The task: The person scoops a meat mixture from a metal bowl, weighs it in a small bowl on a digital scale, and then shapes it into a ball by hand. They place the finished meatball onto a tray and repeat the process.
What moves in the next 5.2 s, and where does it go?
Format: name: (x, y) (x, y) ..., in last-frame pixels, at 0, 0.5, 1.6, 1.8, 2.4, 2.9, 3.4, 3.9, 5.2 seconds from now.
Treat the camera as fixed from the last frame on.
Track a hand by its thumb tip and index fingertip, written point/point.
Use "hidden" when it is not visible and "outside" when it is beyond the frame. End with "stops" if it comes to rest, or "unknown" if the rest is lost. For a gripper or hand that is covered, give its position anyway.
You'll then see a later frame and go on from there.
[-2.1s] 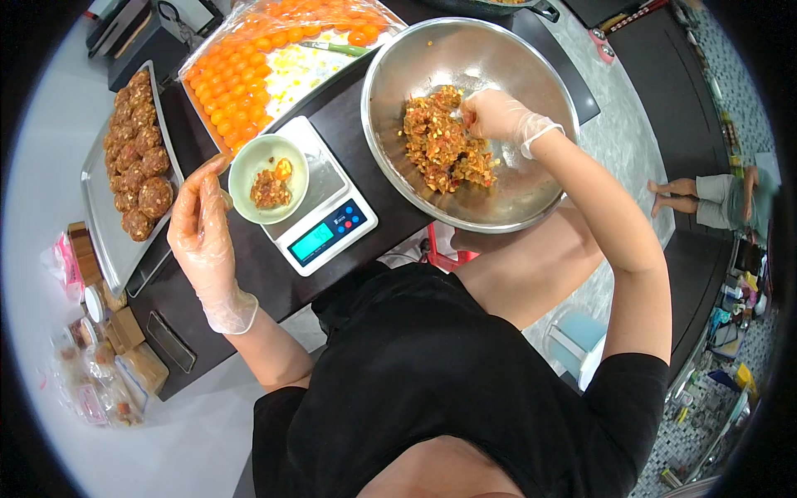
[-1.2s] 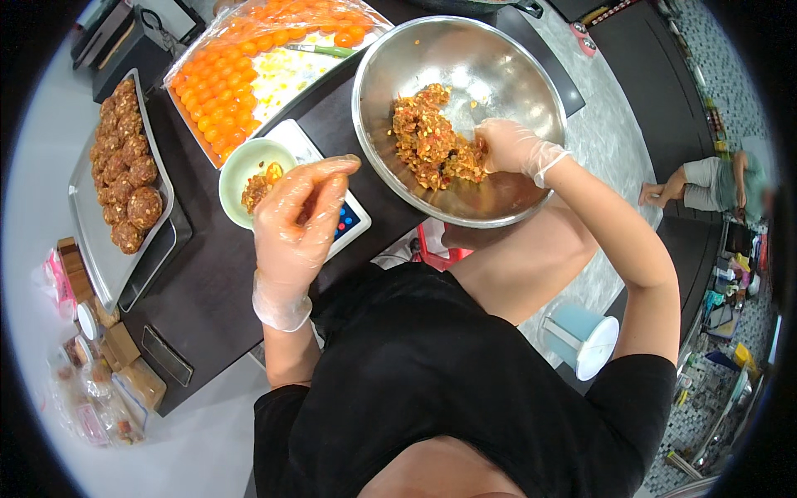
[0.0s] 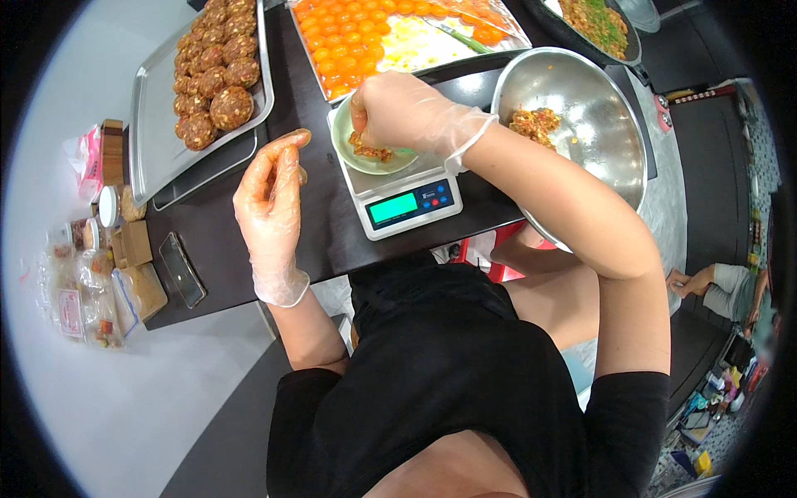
portion of meat mixture (meatball): (371, 148) (371, 148) (371, 148) (365, 141) (444, 79) (583, 155) (578, 155) (573, 154) (571, 142)
left hand: (295, 153)/(304, 140) (286, 151)/(298, 139) (281, 154)/(292, 140) (294, 153)/(302, 140) (370, 105)/(369, 76) (569, 125)/(587, 132) (551, 111)/(576, 116) (573, 140)/(581, 132) (575, 146)/(574, 130)
right hand: (377, 133)/(369, 123) (384, 112)/(374, 104) (407, 124)/(377, 97) (393, 147)/(361, 127) (454, 99)/(446, 71) (596, 97)/(586, 120) (553, 106)/(552, 127) (585, 140)/(566, 135) (624, 123)/(607, 113)

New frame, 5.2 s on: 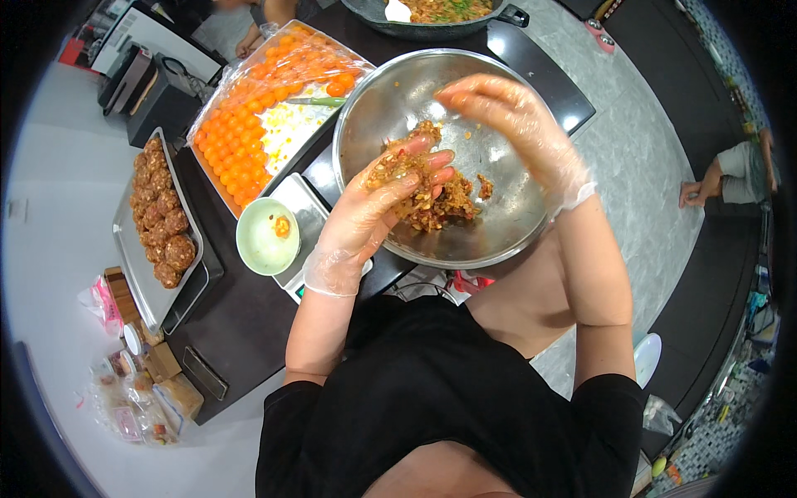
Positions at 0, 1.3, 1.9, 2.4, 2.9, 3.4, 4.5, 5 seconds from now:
portion of meat mixture (meatball): (402, 172) (400, 163) (374, 171) (384, 171) (403, 166) (393, 167) (380, 169) (399, 177)
left hand: (412, 171)/(426, 143) (383, 157)/(408, 139) (358, 156)/(379, 137) (369, 162)/(387, 141) (384, 154)/(403, 137) (390, 159)/(397, 138) (384, 156)/(388, 133) (381, 164)/(406, 142)
right hand: (462, 106)/(446, 105) (402, 160)/(407, 143) (488, 187)/(493, 175) (450, 133)/(436, 125) (408, 169)/(412, 147) (433, 156)/(429, 143) (462, 133)/(456, 124) (407, 168)/(406, 160)

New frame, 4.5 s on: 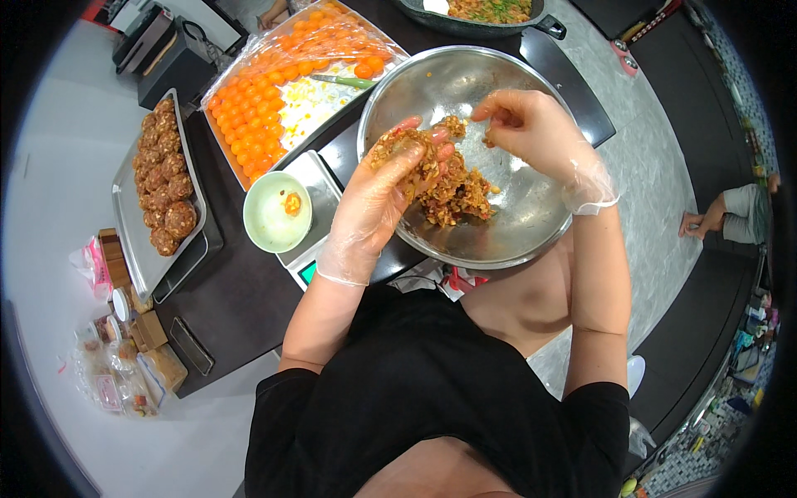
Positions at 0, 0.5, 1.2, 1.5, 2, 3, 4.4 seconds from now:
portion of meat mixture (meatball): (408, 158) (427, 168) (407, 136) (425, 144) (428, 153) hidden (426, 124)
orange egg yolk piece: (291, 203) (291, 203) (291, 203) (291, 203) (291, 203) (291, 203) (427, 109)
left hand: (414, 145)/(418, 123) (411, 153)/(436, 134) (376, 115)/(407, 98) (397, 122)/(431, 108) (384, 124)/(435, 114) (416, 125)/(440, 117) (400, 102)/(431, 87)
right hand: (492, 134)/(486, 125) (435, 161)/(434, 153) (448, 141)/(446, 134) (422, 137)/(426, 110) (429, 112)/(419, 111) (309, 194)/(304, 175) (443, 129)/(435, 105)

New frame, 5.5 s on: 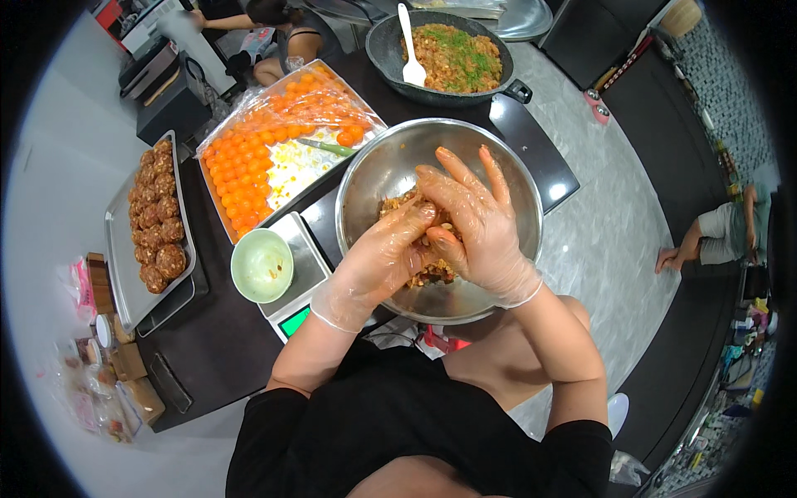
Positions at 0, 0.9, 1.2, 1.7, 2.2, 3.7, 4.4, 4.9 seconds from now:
portion of meat mixture (meatball): (436, 224) (429, 225) (428, 212) (439, 217) (447, 202) (446, 199) (426, 203) (421, 194)
left hand: (421, 206)/(443, 194) (408, 181)/(442, 179) (406, 183)/(436, 172) (425, 181)/(458, 167) (401, 168)/(450, 156) (398, 159)/(439, 147) (401, 163)/(425, 147) (401, 164)/(415, 145)
right hand: (425, 234)/(426, 181) (406, 238)/(416, 174) (413, 218)/(412, 161) (414, 219)/(419, 163) (414, 213)/(425, 152) (414, 201)/(416, 150) (408, 201)/(406, 141) (437, 209)/(437, 186)

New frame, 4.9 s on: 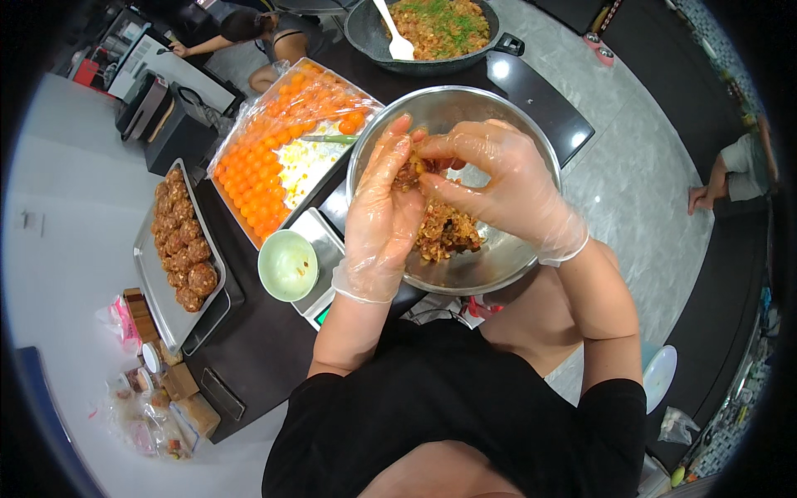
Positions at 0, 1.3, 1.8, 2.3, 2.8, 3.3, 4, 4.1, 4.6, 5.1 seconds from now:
portion of meat mixture (meatball): (417, 168) (399, 187) (407, 171) (377, 182) (293, 261) (288, 274) (288, 274) (292, 269) (373, 219) (396, 195)
left hand: (393, 142)/(406, 120) (364, 151)/(411, 129) (364, 138)/(401, 119) (337, 143)/(360, 172) (304, 262)/(302, 250) (256, 263)/(257, 255) (293, 280)/(283, 258) (301, 279)/(291, 258) (313, 185)/(360, 164) (390, 158)/(414, 140)
right hand: (437, 179)/(432, 156) (397, 161)/(372, 125) (384, 176)/(369, 146) (460, 74)/(436, 69) (423, 115)/(427, 105) (434, 109)/(438, 101) (443, 121)/(446, 104) (445, 118)/(447, 100) (362, 227)/(344, 180) (403, 168)/(386, 147)

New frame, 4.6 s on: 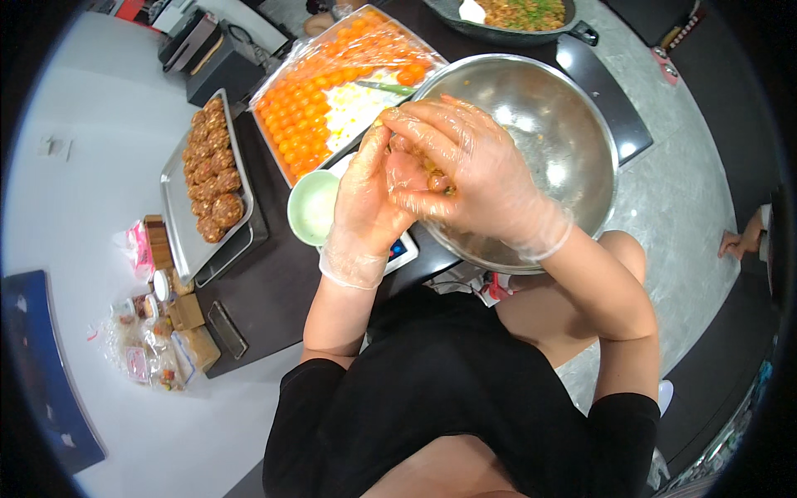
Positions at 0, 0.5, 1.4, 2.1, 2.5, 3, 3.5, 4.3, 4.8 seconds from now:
portion of meat mixture (meatball): (430, 169) (460, 150) (514, 117) (482, 146) (481, 136) (481, 123) hidden hidden (506, 118)
left hand: (369, 124)/(423, 112) (457, 112)/(483, 100) (442, 91)/(500, 83) (424, 91)/(487, 82) (436, 112)/(473, 96) (437, 99)/(471, 80) (443, 110)/(480, 96) (446, 105)/(481, 90) (456, 98)/(481, 87)
right hand: (415, 176)/(406, 123) (471, 124)/(457, 98) (495, 114)/(485, 69) (461, 135)/(457, 84) (457, 139)/(445, 97) (472, 116)/(460, 65) (459, 127)/(448, 85) (464, 124)/(448, 84) (487, 104)/(482, 68)

